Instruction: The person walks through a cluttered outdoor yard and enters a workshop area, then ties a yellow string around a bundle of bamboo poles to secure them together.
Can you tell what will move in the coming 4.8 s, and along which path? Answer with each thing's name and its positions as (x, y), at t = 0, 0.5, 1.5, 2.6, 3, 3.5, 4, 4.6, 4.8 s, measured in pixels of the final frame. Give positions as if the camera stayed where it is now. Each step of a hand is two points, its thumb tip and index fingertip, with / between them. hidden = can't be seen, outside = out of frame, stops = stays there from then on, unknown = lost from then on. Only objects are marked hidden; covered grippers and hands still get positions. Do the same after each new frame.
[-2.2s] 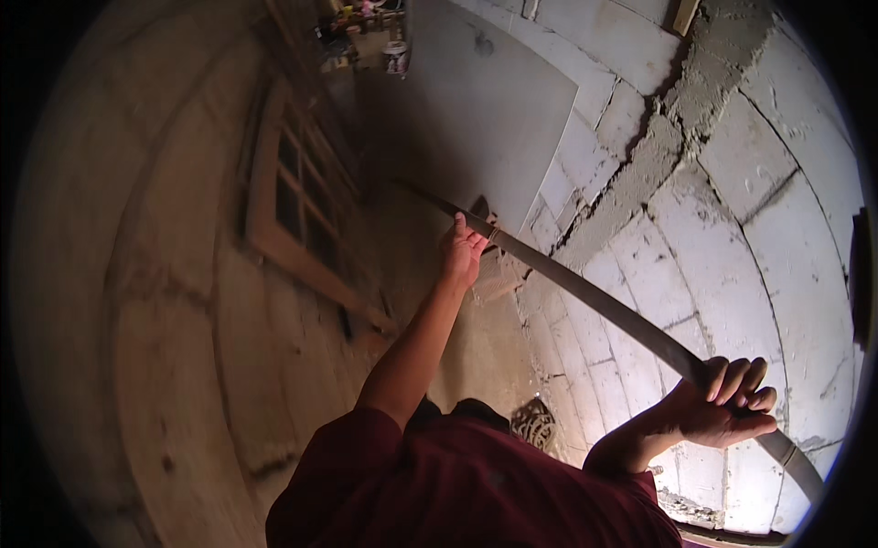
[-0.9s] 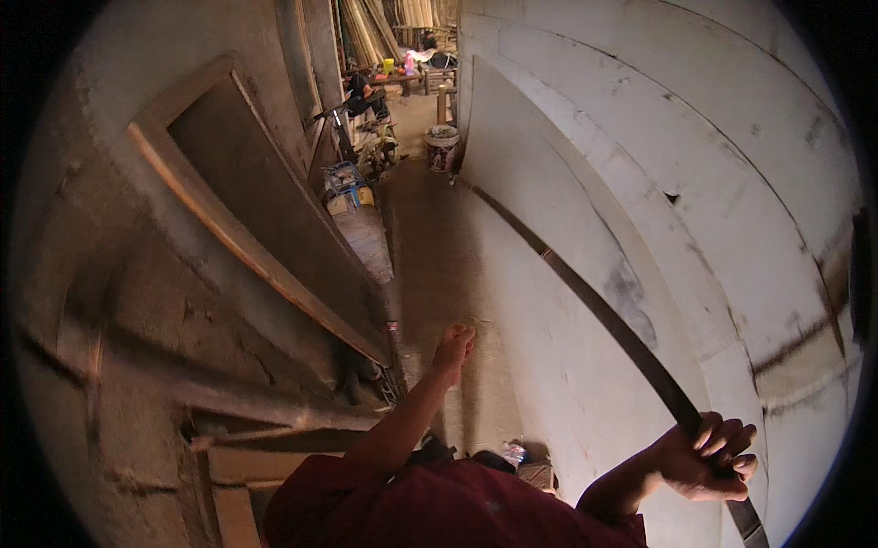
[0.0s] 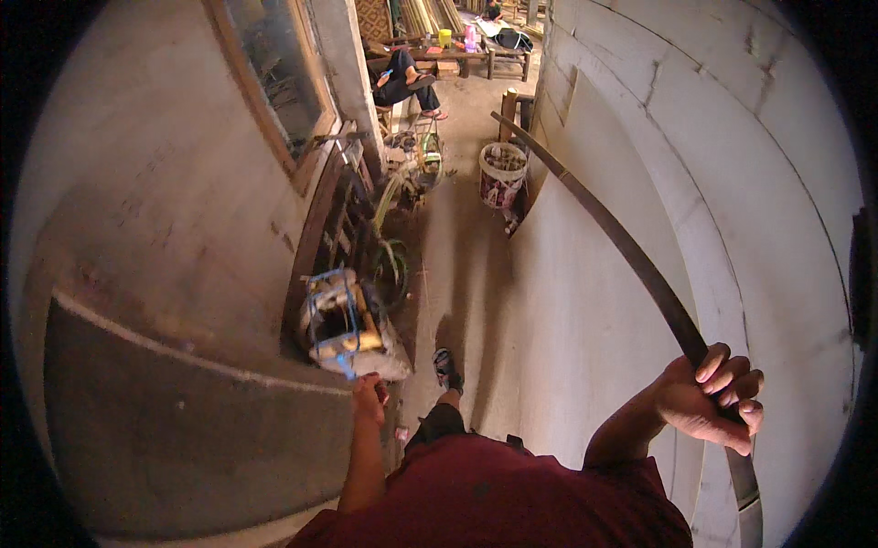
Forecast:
long split bamboo strip: (663, 295) (565, 79) (499, 5) (517, 0) outside (558, 0) (580, 4) (614, 19) (629, 25)
left hand: (375, 374)/(376, 376) (435, 184)/(436, 190) (441, 86)/(442, 90) (475, 47)/(476, 49) (497, 32)/(497, 34) (523, 33)/(522, 35) (553, 35)/(553, 36) (588, 51)/(587, 52) (589, 57)/(588, 57)
right hand: (748, 458)/(743, 413) (631, 100)/(611, 75) (510, 2)/outside outside outside outside outside (616, 12)/(616, 12) (632, 19)/(631, 19)

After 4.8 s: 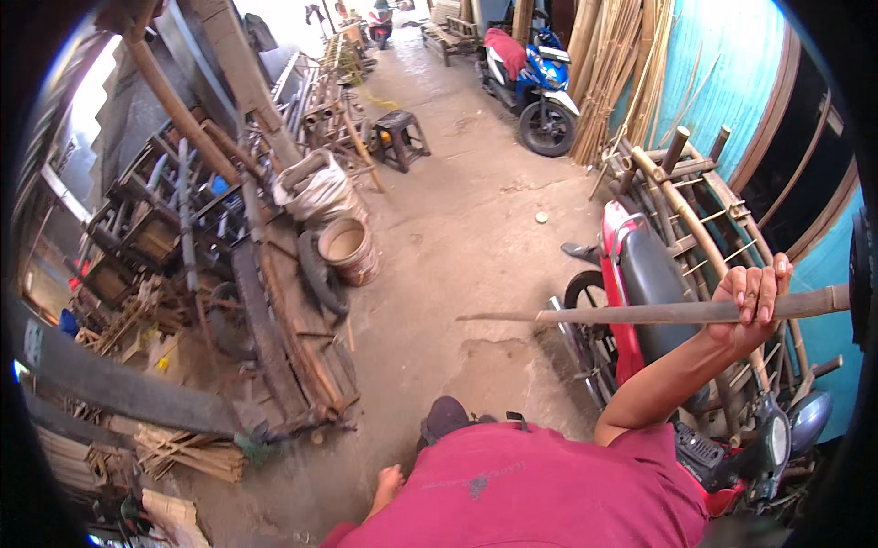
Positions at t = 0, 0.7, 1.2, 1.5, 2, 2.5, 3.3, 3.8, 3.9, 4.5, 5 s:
long split bamboo strip: (700, 312) (504, 59) (528, 55) (519, 34) (461, 18) (445, 6) outside (378, 30) (377, 44) (371, 49) (366, 34)
left hand: (403, 464)/(404, 468) (458, 139)/(451, 113) (480, 94)/(483, 94) (469, 68)/(472, 66) (453, 42)/(454, 37) (405, 76)/(402, 81) (371, 47)/(371, 49) (362, 21)/(362, 24) (363, 31)/(364, 34) (354, 31)/(357, 33) (356, 23)/(358, 27)
right hand: (788, 275)/(779, 279) (548, 28)/(533, 23) (523, 13)/(521, 15) (545, 7)/(552, 6) outside outside outside/(395, 1) (381, 27)/(377, 29) (388, 31)/(384, 33) (425, 43)/(428, 45) (397, 42)/(399, 44)

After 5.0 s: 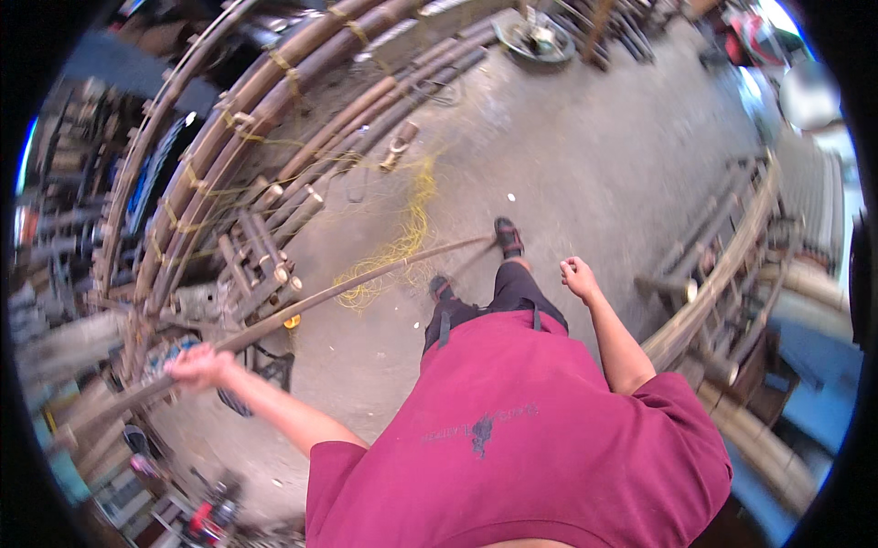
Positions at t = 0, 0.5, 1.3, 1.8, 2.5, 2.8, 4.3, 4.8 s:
long split bamboo strip: (261, 329) (434, 115) (493, 196) (361, 70) (411, 132) (482, 194) (469, 90) (517, 198)
left hand: (166, 364)/(186, 353) (434, 121)/(427, 128) (493, 204)/(483, 200) (403, 87)/(398, 124) (300, 252)/(291, 251) (310, 357)/(336, 355) (480, 105)/(465, 105) (528, 190)/(518, 186)

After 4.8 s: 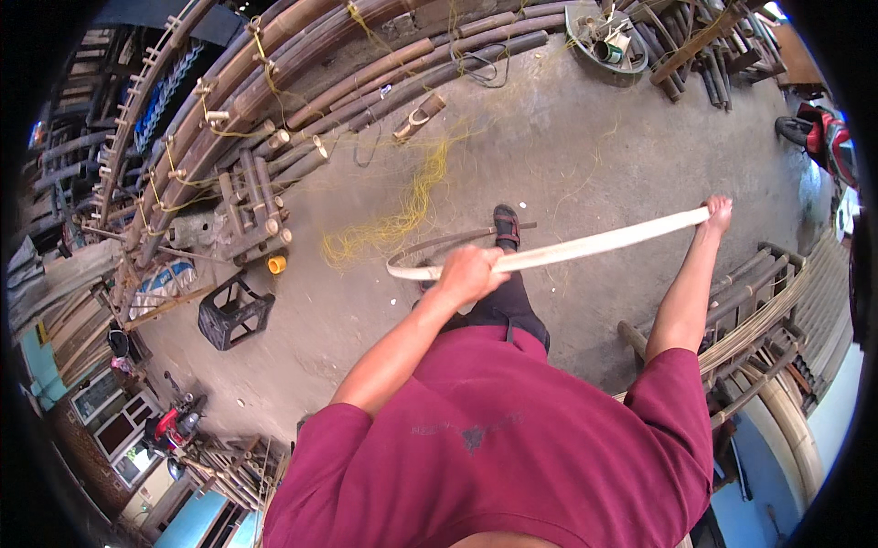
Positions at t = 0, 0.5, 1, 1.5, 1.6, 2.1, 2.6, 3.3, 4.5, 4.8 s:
long split bamboo strip: (501, 263) (478, 271) (209, 345) (229, 396) (234, 389) (230, 396) (187, 467) (210, 482) (233, 272) (297, 34)
left hand: (507, 275)/(500, 264) (468, 266)/(464, 257) (159, 321)/(172, 316) (162, 393)/(186, 386) (165, 388)/(187, 378) (231, 361)/(245, 338) (118, 452)/(111, 443) unknown
right hand: (730, 197)/(723, 203) (798, 215)/(785, 220) (373, 264)/(370, 260) (416, 271)/(403, 272) (405, 268)/(405, 268) (374, 311)/(377, 289) (366, 352)/(371, 333) (341, 359)/(344, 351) (284, 268)/(289, 211) (376, 61)/(420, 36)

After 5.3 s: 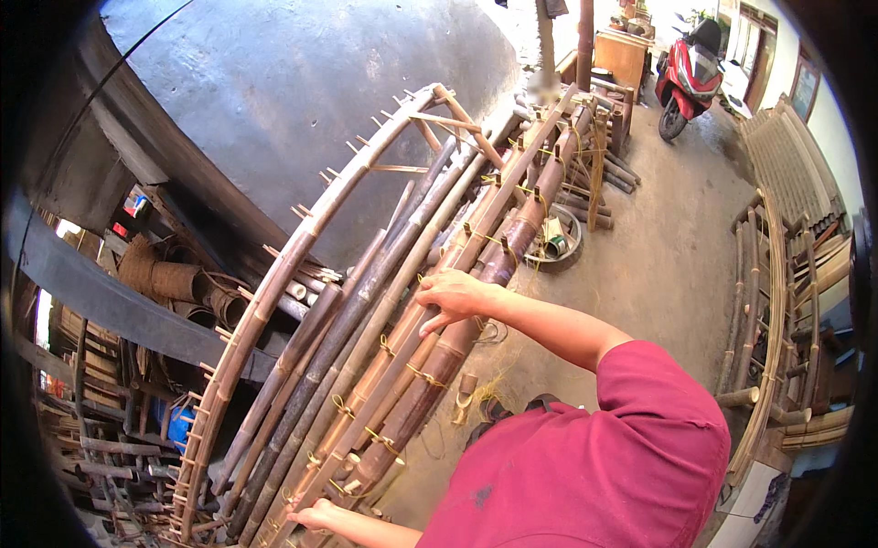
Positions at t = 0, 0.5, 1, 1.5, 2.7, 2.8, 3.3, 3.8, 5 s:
long split bamboo strip: (428, 318) (436, 296) (517, 184) (528, 160) (538, 123) (538, 123) (538, 123) (538, 123) (543, 177)
yellow string: (487, 240) (487, 240) (487, 240) (487, 240) (549, 150) (551, 146) (552, 142) (582, 69) (553, 150)
left hand: (286, 518)/(291, 503) (306, 480)/(317, 482) (392, 316)/(371, 318) (501, 214)/(488, 208) (518, 135)/(516, 143) (527, 130)/(525, 138) (539, 132)/(536, 134) (586, 67)/(586, 71) (554, 190)/(542, 187)
right hand: (428, 336)/(438, 305) (434, 326)/(447, 302) (487, 276)/(479, 265) (582, 187)/(579, 189) (561, 149)/(561, 154) (557, 145)/(556, 151) (540, 128)/(537, 135) (602, 75)/(600, 83) (568, 155)/(563, 149)

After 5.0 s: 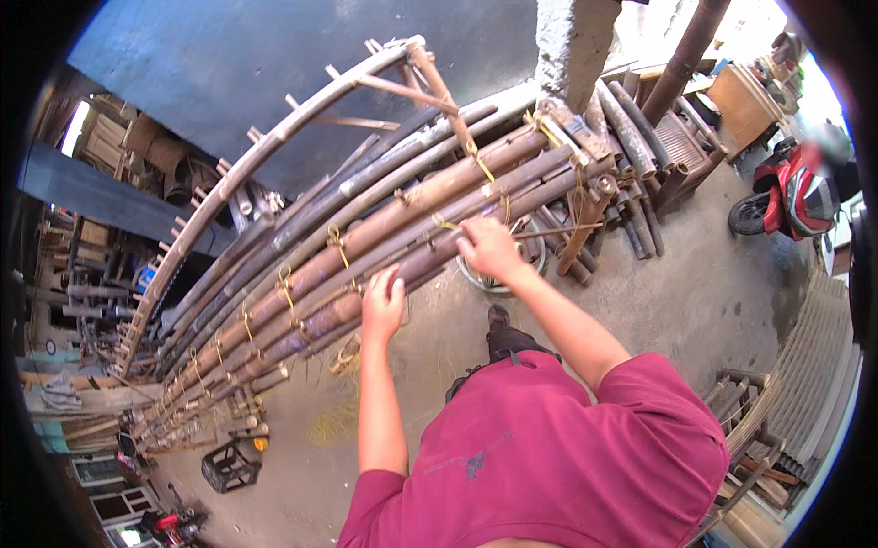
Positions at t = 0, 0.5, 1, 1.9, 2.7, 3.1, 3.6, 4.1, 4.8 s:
long split bamboo strip: (350, 288) (365, 242) (313, 246) (293, 197) stops
yellow string: (446, 225) (421, 232) (419, 225) (423, 226) (429, 239) (424, 243) (426, 239) (421, 230) (438, 220)
left hand: (396, 288)/(390, 272) (419, 235)/(410, 225) (425, 228)/(416, 216) (416, 218)/(420, 222) (397, 184)/(403, 188) (422, 218)/(421, 214) (409, 196)/(414, 201) (403, 157)/(398, 157) (473, 146)/(466, 157)
right hand: (463, 242)/(468, 227) (439, 233)/(439, 231) (416, 201)/(417, 203) (419, 213)/(424, 210) (428, 281)/(434, 283) (422, 283)/(425, 283) (417, 286)/(430, 293) (420, 288)/(434, 302) (526, 259)/(538, 276)

